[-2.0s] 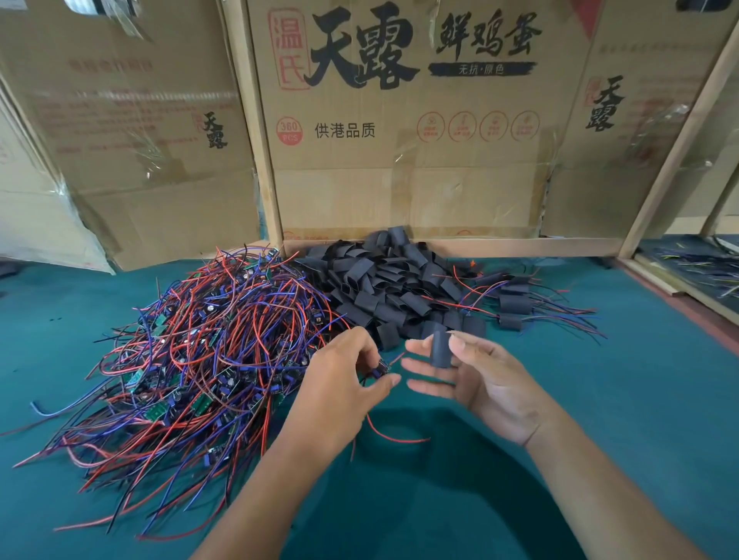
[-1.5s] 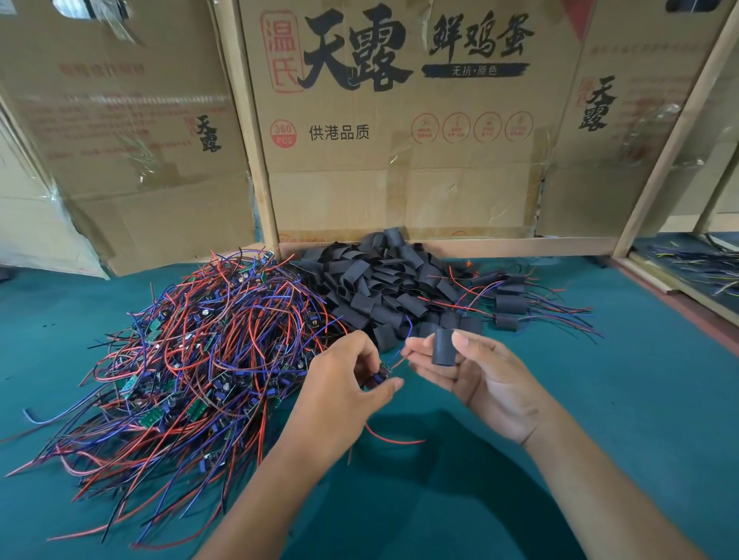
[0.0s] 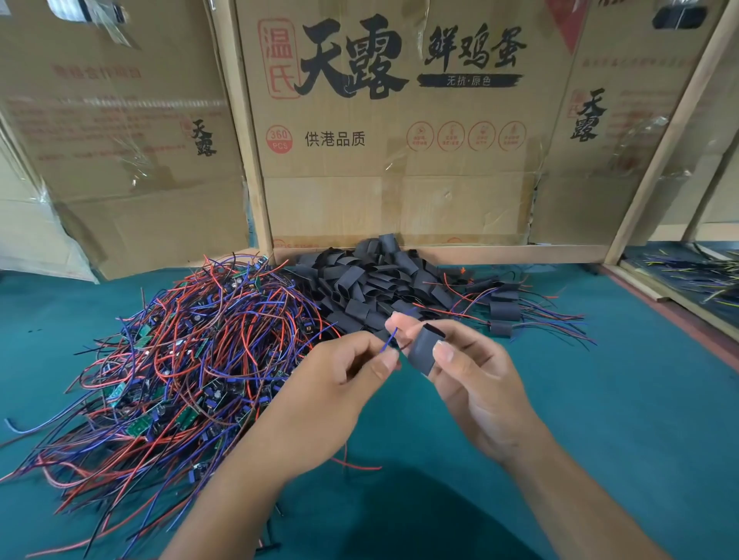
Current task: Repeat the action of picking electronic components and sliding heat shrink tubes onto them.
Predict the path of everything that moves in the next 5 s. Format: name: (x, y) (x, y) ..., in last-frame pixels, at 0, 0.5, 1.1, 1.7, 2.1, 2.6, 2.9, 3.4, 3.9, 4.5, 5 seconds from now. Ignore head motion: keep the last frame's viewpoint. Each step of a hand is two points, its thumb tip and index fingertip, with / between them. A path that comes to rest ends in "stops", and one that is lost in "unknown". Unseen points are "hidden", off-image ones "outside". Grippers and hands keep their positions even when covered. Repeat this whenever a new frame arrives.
black heat shrink tube: (425, 349) (421, 354) (429, 350) (450, 319) (438, 327) (395, 354) (407, 359) (432, 348) (414, 364) (406, 352) (406, 356)
small circuit board with wires: hidden hidden hidden hidden hidden (372, 377) (368, 384) (362, 395) (377, 383) (382, 362) (387, 360)
left hand: (388, 354)/(392, 377) (374, 347)/(380, 378) (371, 343)/(385, 367) (381, 344)/(396, 365) (384, 345)/(401, 366) (364, 359)/(378, 355) (395, 381)/(392, 350) (372, 410)/(371, 399) (389, 391)/(371, 412) (390, 374)/(383, 364) (384, 367)/(386, 361)
right hand: (429, 334)/(409, 321) (428, 341)/(405, 324) (435, 342)/(412, 328) (468, 317)/(432, 303) (456, 324)/(421, 314) (403, 348)/(382, 340) (403, 356)/(390, 350) (427, 340)/(422, 336) (404, 355)/(394, 345) (416, 351)/(395, 340) (413, 354)/(392, 345)

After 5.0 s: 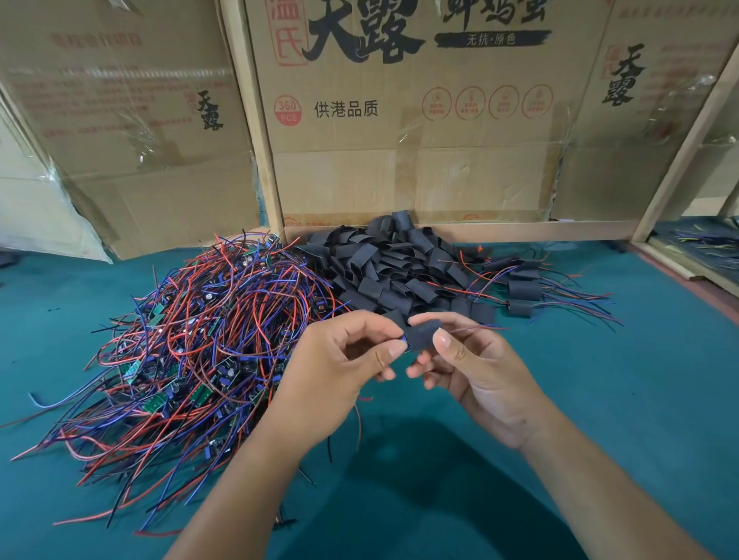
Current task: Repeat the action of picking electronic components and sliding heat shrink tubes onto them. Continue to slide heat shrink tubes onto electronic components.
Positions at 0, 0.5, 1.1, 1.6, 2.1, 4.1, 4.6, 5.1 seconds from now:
black heat shrink tube: (423, 335) (426, 337) (419, 344) (422, 351) (511, 266) (521, 278) stops
small circuit board with wires: (403, 339) (411, 344) (409, 347) (418, 353) (508, 267) hidden hidden hidden
right hand: (430, 333)/(408, 323) (434, 336)/(406, 323) (423, 342)/(401, 333) (419, 345)/(426, 357) (506, 259)/(510, 267) (239, 366)/(246, 354) (245, 381)/(246, 374) (373, 318)/(381, 310)

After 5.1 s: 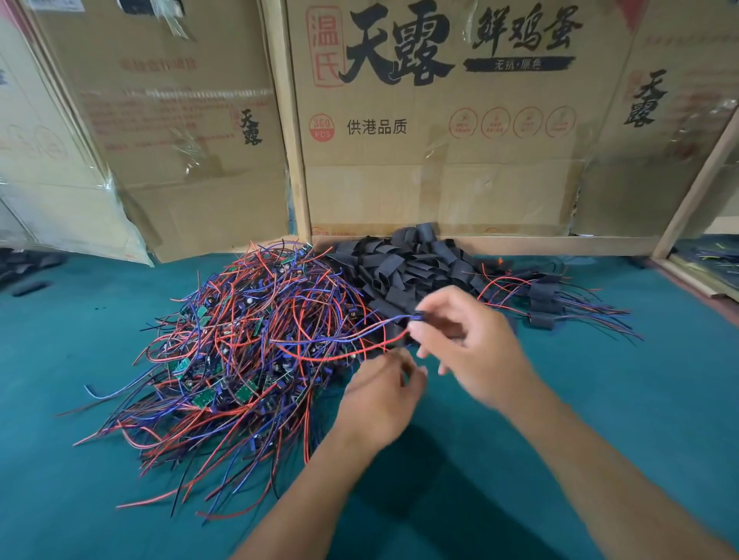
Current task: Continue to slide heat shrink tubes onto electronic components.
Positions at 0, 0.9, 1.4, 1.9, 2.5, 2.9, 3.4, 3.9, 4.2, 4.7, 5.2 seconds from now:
small circuit board with wires: (417, 319) (448, 338) (430, 334) (403, 340) (441, 387) (430, 369) (417, 346) (414, 349) (420, 348) (422, 343) (414, 333)
black heat shrink tube: hidden hidden hidden hidden hidden hidden (505, 342) (436, 366) (447, 364) (452, 361) (474, 367)
left hand: (418, 363)/(409, 380) (446, 348)/(455, 325) (424, 336)/(436, 334) (406, 333)/(420, 343) (454, 372)/(452, 386) (438, 355)/(437, 367) (421, 338)/(434, 344) (418, 338)/(430, 347) (422, 338)/(433, 344) (429, 344)/(435, 344) (422, 336)/(431, 335)
right hand: (411, 326)/(418, 319) (454, 346)/(435, 333) (446, 364)/(429, 342) (478, 345)/(469, 347) (445, 371)/(446, 339) (445, 368)/(453, 325) (476, 331)/(476, 334) (425, 379)/(417, 350) (426, 378)/(419, 377) (445, 360)/(422, 361) (469, 330)/(433, 353)

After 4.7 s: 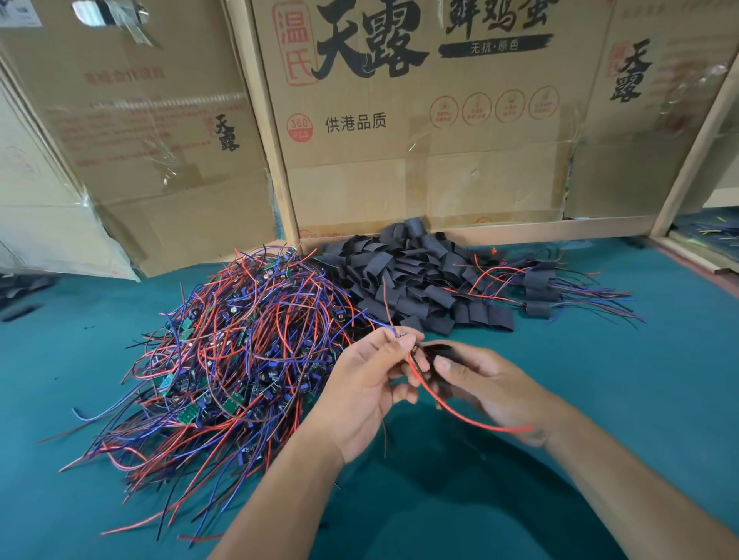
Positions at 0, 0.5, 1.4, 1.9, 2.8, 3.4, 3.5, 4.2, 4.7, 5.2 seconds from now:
small circuit board with wires: (406, 342) (397, 332) (421, 337) (339, 304) (337, 305) (320, 306) (317, 305) (316, 310) (346, 344) (356, 443)
black heat shrink tube: (440, 358) (464, 363) (457, 343) (494, 305) (496, 302) (477, 315) (477, 315) (471, 315) (453, 326) (427, 361)
left hand: (414, 343)/(421, 342) (405, 334)/(415, 333) (439, 348)/(440, 324) (356, 307)/(347, 301) (353, 306)/(331, 304) (336, 302)/(316, 304) (332, 301)/(314, 304) (331, 304)/(318, 303) (364, 339)/(351, 339) (406, 480)/(418, 504)
right hand: (432, 358)/(410, 360) (457, 324)/(422, 350) (455, 335)/(439, 325) (503, 302)/(487, 287) (510, 297)/(494, 281) (500, 317)/(470, 298) (502, 318)/(471, 299) (483, 309)/(467, 300) (461, 318)/(447, 318) (427, 349)/(416, 355)

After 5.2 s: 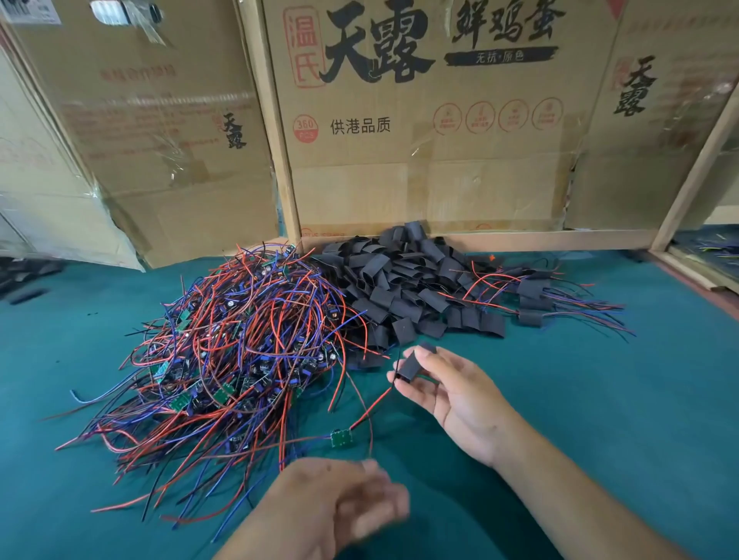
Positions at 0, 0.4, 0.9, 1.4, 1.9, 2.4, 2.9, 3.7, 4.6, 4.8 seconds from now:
small circuit board with wires: (341, 439) hidden hidden hidden (328, 433) (384, 376) (391, 360) (395, 359) (399, 364) (404, 363)
black heat shrink tube: (415, 363) (427, 352) (438, 351) (425, 356) (410, 372) (411, 361) (418, 346) (415, 346) (405, 359) (409, 359)
left hand: (384, 476)/(394, 500) (411, 371)/(421, 357) (410, 375)/(423, 348) (404, 371)/(402, 378) (335, 456)/(334, 425) (391, 391)/(382, 377) (392, 372)/(390, 360) (384, 363)/(389, 367) (392, 365)/(389, 377) (391, 366)/(390, 380)
right hand: (415, 351)/(404, 357) (432, 337)/(413, 345) (449, 330)/(429, 350) (431, 341)/(417, 355) (414, 360)/(403, 369) (417, 351)/(403, 353) (426, 343)/(412, 334) (424, 346)/(410, 332) (410, 355)/(404, 366) (414, 356)/(398, 362)

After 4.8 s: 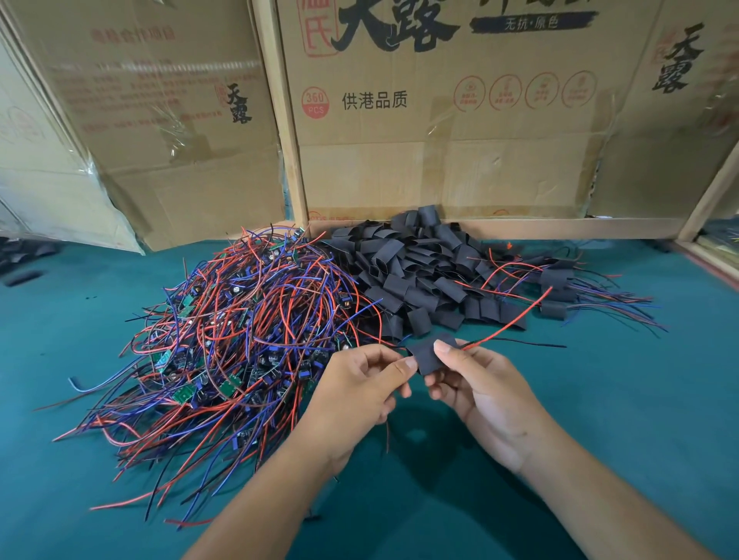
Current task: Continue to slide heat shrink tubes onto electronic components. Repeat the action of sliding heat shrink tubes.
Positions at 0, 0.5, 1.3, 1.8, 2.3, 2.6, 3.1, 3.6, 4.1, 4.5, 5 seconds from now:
small circuit board with wires: (425, 357) (445, 346) hidden hidden hidden hidden hidden hidden hidden hidden hidden
black heat shrink tube: (433, 353) (450, 344) (504, 312) (535, 294) stops
small circuit board with wires: hidden (343, 348) (343, 348) (326, 359) (341, 322) (433, 293) (462, 328) (466, 318) (426, 353) (418, 348) (344, 305)
left hand: (411, 360)/(411, 375) (417, 361)/(415, 377) (425, 388)/(413, 401) (410, 398)/(411, 376) (401, 385)/(390, 408) (421, 375)/(424, 365) (399, 365)/(406, 355) (429, 376)/(434, 381) (418, 351)/(423, 347) (433, 359)/(423, 355) (359, 320)/(338, 323)
right hand: (437, 349)/(417, 355) (443, 340)/(440, 348) (453, 286)/(450, 294) (315, 354)/(333, 352) (332, 330)/(342, 330) (432, 288)/(427, 294) (464, 318)/(451, 318) (471, 315)/(453, 306) (417, 371)/(412, 313) (416, 370)/(408, 333) (461, 331)/(452, 330)

